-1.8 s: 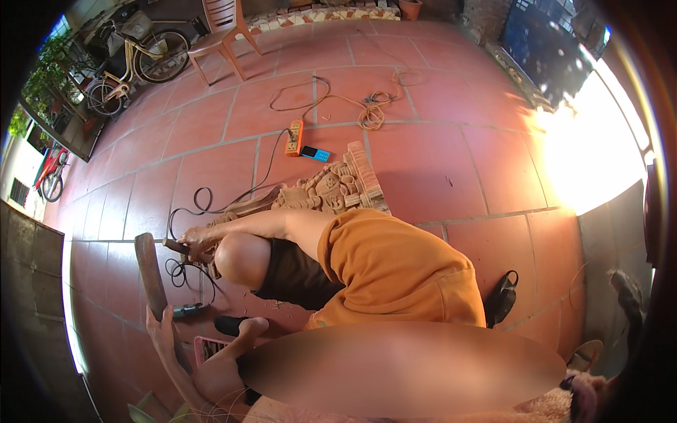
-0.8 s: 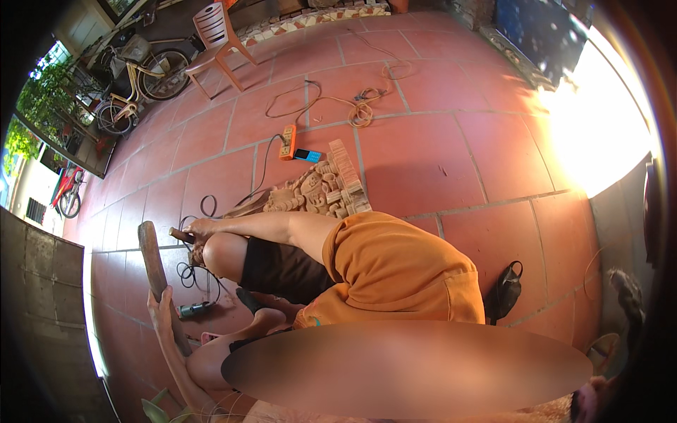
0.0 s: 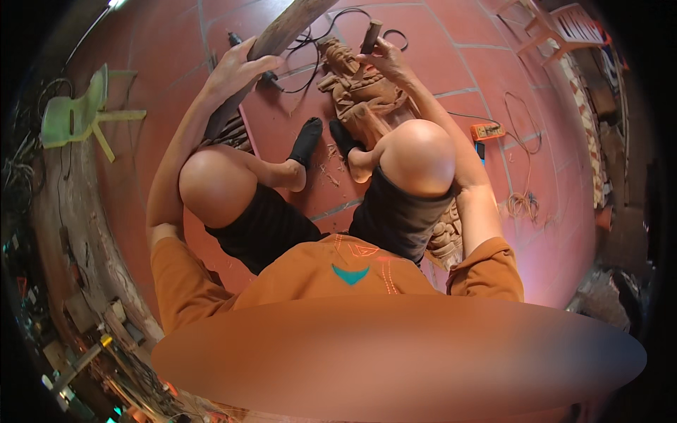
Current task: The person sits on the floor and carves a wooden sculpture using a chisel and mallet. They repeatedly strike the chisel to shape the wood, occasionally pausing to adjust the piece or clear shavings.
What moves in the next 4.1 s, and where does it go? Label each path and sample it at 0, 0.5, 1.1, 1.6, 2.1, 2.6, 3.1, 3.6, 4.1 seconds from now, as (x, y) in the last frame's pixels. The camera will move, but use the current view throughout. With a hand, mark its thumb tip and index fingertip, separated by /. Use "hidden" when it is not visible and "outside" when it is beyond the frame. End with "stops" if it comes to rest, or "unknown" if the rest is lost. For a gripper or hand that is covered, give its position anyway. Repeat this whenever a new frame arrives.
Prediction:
long wooden mallet: (264, 48) (269, 63) (268, 83) (276, 85) (283, 84) (279, 82) (280, 75) stops
wooden-handled chisel: (367, 48) (343, 50) (321, 67) (322, 69) (322, 69) (326, 71) stops
left hand: (281, 60)/(272, 56) (281, 69)/(274, 68) (280, 86)/(273, 88) (289, 90)/(280, 90) (293, 91)/(282, 87) (291, 87)/(281, 88) (295, 79)/(283, 74) stops
right hand: (355, 57)/(359, 47) (335, 57)/(337, 50) (320, 73)/(314, 58) (321, 76)/(312, 61) (322, 75)/(316, 62) (323, 76)/(318, 64) stops

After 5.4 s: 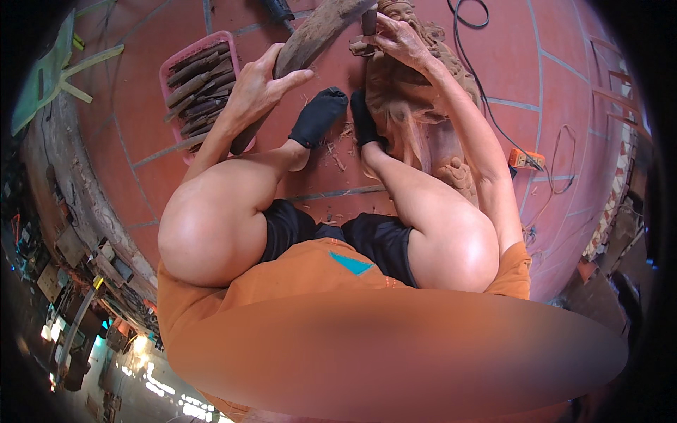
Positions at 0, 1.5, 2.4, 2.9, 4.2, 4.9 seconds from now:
wooden-handled chisel: (369, 31) (362, 33) (367, 32) (355, 38) (364, 32) (369, 29)
right hand: (366, 38)/(362, 21) (359, 41)/(352, 19) (361, 41)/(360, 19) (355, 44)/(353, 32) (360, 40)/(358, 20) (364, 37)/(363, 19)

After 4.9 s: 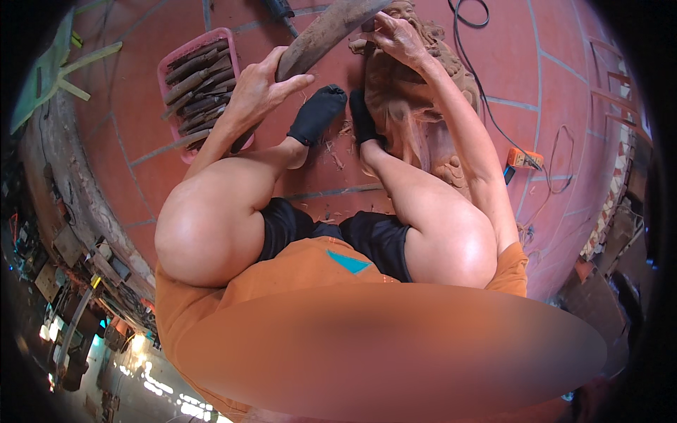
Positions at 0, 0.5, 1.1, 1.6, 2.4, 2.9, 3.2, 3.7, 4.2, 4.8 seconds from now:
long wooden mallet: (295, 60) (294, 57) (279, 55) (289, 57) (300, 52) (309, 53) (295, 47) stops
wooden-handled chisel: (369, 27) (369, 27) (405, 4) (377, 16) (377, 20) (379, 25) (371, 20) (374, 27) (368, 23) (366, 24)
left hand: (308, 78)/(295, 57) (311, 74)/(296, 49) (299, 69)/(286, 54) (308, 74)/(295, 50) (321, 69)/(304, 34) (321, 67)/(304, 39) (316, 65)/(299, 36) (320, 68)/(302, 36) (315, 66)/(297, 40) (314, 67)/(295, 40)
right hand: (364, 35)/(363, 17) (364, 35)/(365, 20) (390, 12)/(392, 1) (370, 23)/(369, 10) (376, 27)/(378, 22) (373, 24)/(375, 14) (370, 29)/(373, 16) (370, 30)/(375, 21) (365, 29)/(369, 17) (364, 30)/(370, 21)

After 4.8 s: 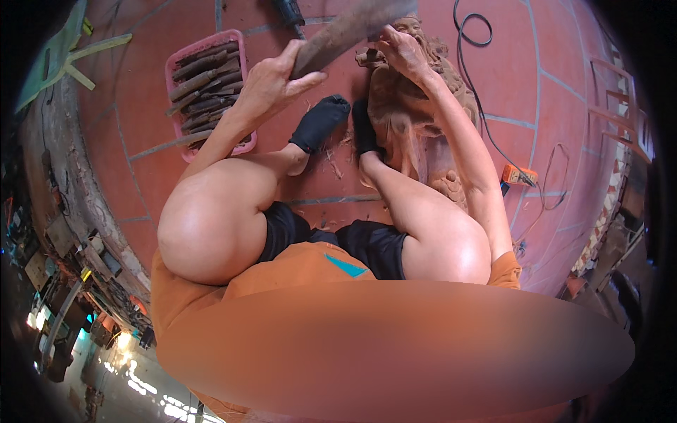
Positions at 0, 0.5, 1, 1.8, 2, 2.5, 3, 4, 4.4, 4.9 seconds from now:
long wooden mallet: (309, 59) (299, 55) (308, 64) (297, 65) (288, 58) (288, 63) (287, 63) (292, 99) stops
wooden-handled chisel: (374, 37) (371, 37) (374, 41) (363, 38) (363, 37) (357, 39) (351, 40) (477, 43) (446, 37) (453, 42)
left hand: (323, 76)/(306, 48) (317, 73)/(301, 47) (321, 79)/(306, 54) (310, 79)/(296, 55) (310, 76)/(293, 48) (301, 79)/(288, 57) (298, 80)/(285, 62) (294, 116)/(283, 98) stops
right hand: (372, 43)/(379, 34) (370, 44)/(371, 31) (372, 42)/(375, 30) (365, 44)/(361, 26) (363, 43)/(361, 26) (356, 46)/(354, 25) (353, 45)/(348, 27) (457, 38)/(465, 38) (427, 40)/(437, 37) (438, 45)/(444, 43)

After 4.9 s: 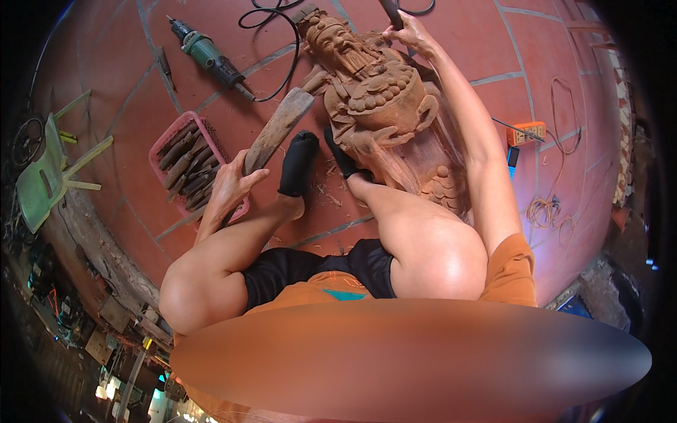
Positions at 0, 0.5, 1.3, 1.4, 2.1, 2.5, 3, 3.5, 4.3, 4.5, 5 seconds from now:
long wooden mallet: (258, 154) (253, 152) (252, 156) (252, 156) (220, 109) (251, 45) (284, 19) (286, 16) (293, 23) (308, 33) (286, 20)
wooden-handled chisel: (397, 22) (399, 24) (403, 11) (400, 10) (377, 15) stops
left hand: (266, 171)/(252, 159) (263, 167)/(250, 157) (263, 170)/(251, 159) (263, 169)/(252, 158) (239, 129)/(228, 106) (281, 56)/(271, 35) (309, 23)/(293, 0) (317, 19)/outside (323, 24)/(310, 3) (335, 30)/(314, 8) (324, 15)/(310, 2)
right hand: (384, 34)/(390, 28) (387, 36)/(387, 25) outside outside (360, 8)/(364, 1) (362, 11)/(367, 2) (360, 11)/(365, 1) (361, 11)/(367, 4) (366, 12)/outside stops

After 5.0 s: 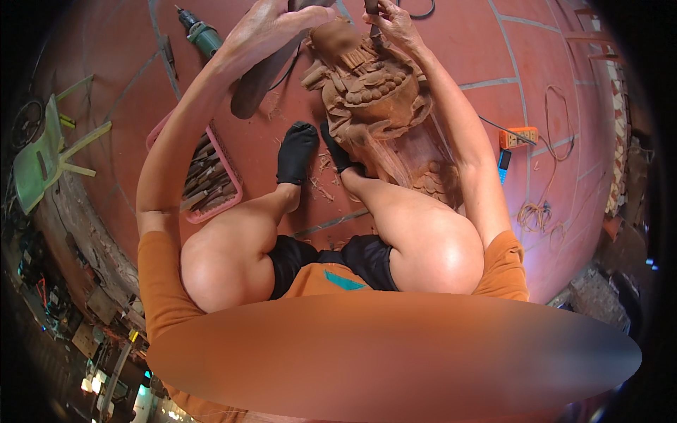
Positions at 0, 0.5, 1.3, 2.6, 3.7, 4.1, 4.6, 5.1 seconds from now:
long wooden mallet: (293, 13) (295, 17) (288, 26) (294, 27) (303, 32) (300, 33) (303, 22) (302, 38)
left hand: (329, 10)/outside (319, 20)/(309, 0) (315, 28)/(308, 11) (317, 31)/(306, 7) (310, 44)/(301, 23) (323, 37)/(312, 20) (330, 26)/outside (319, 43)/(309, 20)

